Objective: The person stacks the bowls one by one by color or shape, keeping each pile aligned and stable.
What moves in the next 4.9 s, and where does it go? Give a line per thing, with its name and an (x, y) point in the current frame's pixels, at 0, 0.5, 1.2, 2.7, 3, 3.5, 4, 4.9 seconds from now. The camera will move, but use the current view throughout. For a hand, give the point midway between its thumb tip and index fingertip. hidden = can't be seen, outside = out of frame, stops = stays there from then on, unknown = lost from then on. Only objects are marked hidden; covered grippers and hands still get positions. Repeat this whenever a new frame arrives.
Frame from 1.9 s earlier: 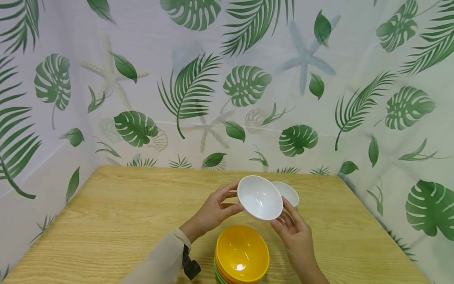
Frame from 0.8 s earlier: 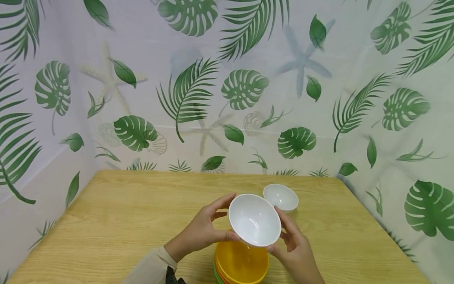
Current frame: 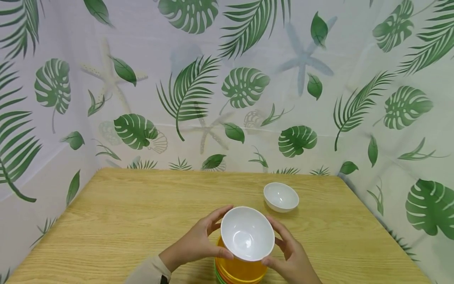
white bowl: (248, 234) (245, 241) (243, 249) stops
left hand: (241, 220) (240, 226) (237, 232) (236, 217) (225, 201) (223, 197) stops
right hand: (267, 227) (266, 233) (263, 241) (272, 221) (286, 208) (295, 200) stops

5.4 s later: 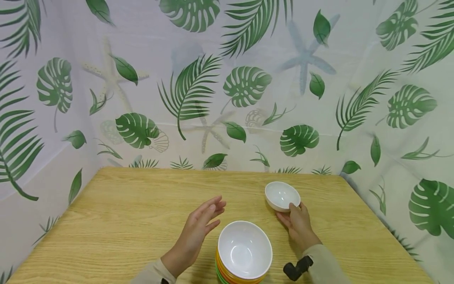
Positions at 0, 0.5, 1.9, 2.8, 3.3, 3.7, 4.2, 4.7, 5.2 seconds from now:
white bowl: (282, 196) (277, 198) (244, 204) (236, 205) (238, 200) (240, 196) (242, 192) (243, 189) (245, 192)
left hand: (226, 195) (224, 196) (226, 198) (225, 194) (227, 193) (230, 193) (231, 190) (231, 186) (234, 186)
right hand: (297, 198) (293, 199) (263, 199) (259, 198) (258, 200) (261, 195) (262, 191) (263, 188) (266, 189)

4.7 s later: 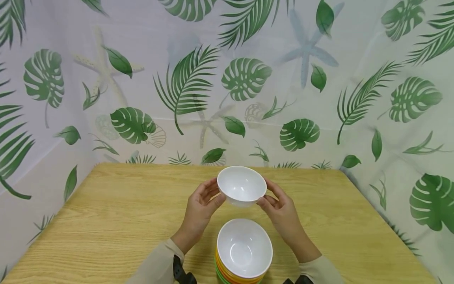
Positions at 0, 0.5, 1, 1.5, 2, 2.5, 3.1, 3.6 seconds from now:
white bowl: (242, 186) (245, 190) (249, 200) (248, 220) (248, 236) (246, 244) stops
left hand: (230, 183) (233, 183) (238, 193) (238, 208) (239, 222) (238, 228) (237, 231) unknown
right hand: (263, 185) (266, 186) (266, 197) (267, 214) (266, 229) (264, 233) (264, 235) (263, 236)

